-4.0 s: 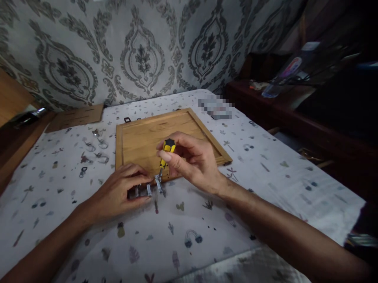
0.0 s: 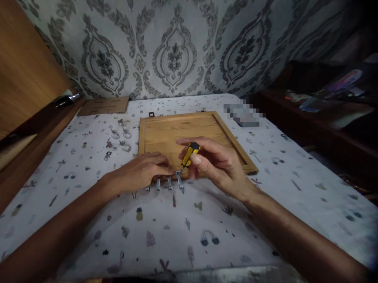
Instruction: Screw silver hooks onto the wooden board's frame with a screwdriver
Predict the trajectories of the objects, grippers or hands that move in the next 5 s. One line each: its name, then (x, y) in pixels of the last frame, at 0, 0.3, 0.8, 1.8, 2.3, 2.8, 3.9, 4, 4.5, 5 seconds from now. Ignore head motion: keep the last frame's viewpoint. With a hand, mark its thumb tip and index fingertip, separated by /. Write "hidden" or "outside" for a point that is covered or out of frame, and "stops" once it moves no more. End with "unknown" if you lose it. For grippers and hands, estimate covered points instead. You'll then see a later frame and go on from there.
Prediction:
yellow and black screwdriver: (188, 157) (190, 157) (191, 157) (208, 144) (198, 149) (200, 150) (200, 152) (198, 152) (202, 150) (208, 147)
right hand: (185, 158)/(178, 150) (183, 161)/(194, 161) (181, 161)/(189, 158) (205, 139)/(207, 143) (191, 147)/(198, 150) (187, 159)/(191, 151) (187, 165)/(199, 157) (191, 164)/(192, 155) (191, 155)/(201, 156) (198, 148)/(212, 157)

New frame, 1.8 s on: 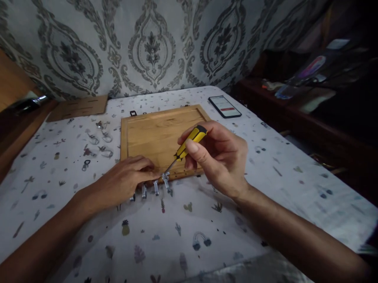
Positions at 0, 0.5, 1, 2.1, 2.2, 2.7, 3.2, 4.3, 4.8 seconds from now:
yellow and black screwdriver: (187, 146) (178, 151) (179, 153) (180, 155) (176, 156) (181, 152) (188, 148) (186, 151) (182, 151)
right hand: (181, 141)/(187, 143) (169, 151)/(179, 151) (164, 165)/(171, 153) (164, 174)/(180, 160) (167, 172)/(172, 158) (168, 161)/(182, 159) (176, 151)/(193, 159) (176, 152)/(192, 161) (172, 156)/(191, 164)

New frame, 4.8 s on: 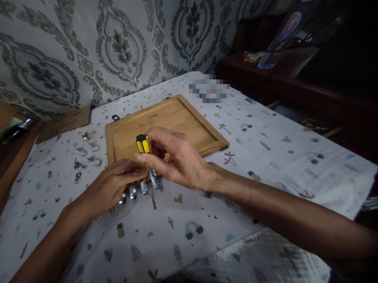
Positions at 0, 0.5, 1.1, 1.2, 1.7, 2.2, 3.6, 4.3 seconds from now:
yellow and black screwdriver: (144, 149) (143, 151) (136, 156) (137, 157) (139, 160) (140, 156) (142, 157) (150, 144)
right hand: (134, 156)/(156, 159) (129, 162)/(150, 158) (126, 171)/(146, 171) (125, 171)/(145, 170) (126, 176)/(141, 174) (126, 177)/(151, 166) (121, 178)/(149, 165) (130, 146)/(156, 150)

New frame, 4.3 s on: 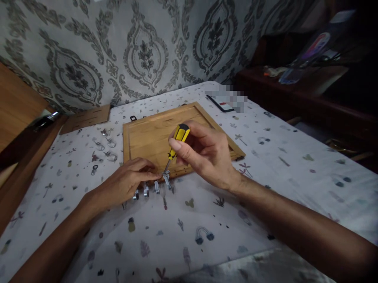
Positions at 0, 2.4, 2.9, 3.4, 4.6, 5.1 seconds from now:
yellow and black screwdriver: (177, 145) (163, 154) (162, 156) (161, 154) (172, 145) (169, 148)
right hand: (161, 145)/(180, 152) (150, 172)/(161, 160) (147, 170)/(164, 167) (149, 163)/(162, 162) (161, 148)/(174, 157) (157, 152)/(175, 161)

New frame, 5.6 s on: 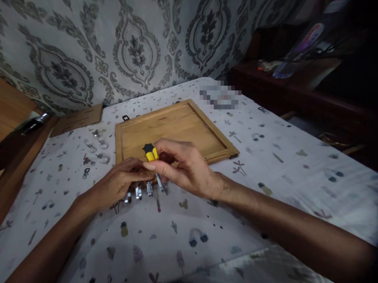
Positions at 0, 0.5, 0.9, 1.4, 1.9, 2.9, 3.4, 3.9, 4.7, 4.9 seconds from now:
yellow and black screwdriver: (152, 156) (150, 155) (154, 160) (160, 147) (156, 149) (155, 157) (147, 159) (148, 158) (153, 153) (151, 156)
right hand: (140, 165)/(159, 170) (141, 164)/(148, 166) (137, 173)/(159, 166) (145, 154)/(169, 156) (143, 156)/(165, 158) (136, 169)/(161, 161) (133, 173)/(147, 164) (133, 171)/(152, 165) (139, 163)/(160, 162) (137, 166)/(157, 165)

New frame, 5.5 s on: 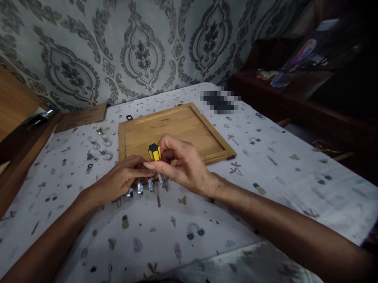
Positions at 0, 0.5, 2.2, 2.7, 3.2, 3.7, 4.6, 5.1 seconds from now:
right hand: (139, 167)/(163, 160) (142, 163)/(163, 158) (142, 161)/(154, 153) (142, 164)/(163, 160) (144, 159)/(168, 160) (148, 157)/(170, 161) (144, 164)/(163, 163) (144, 169)/(163, 164)

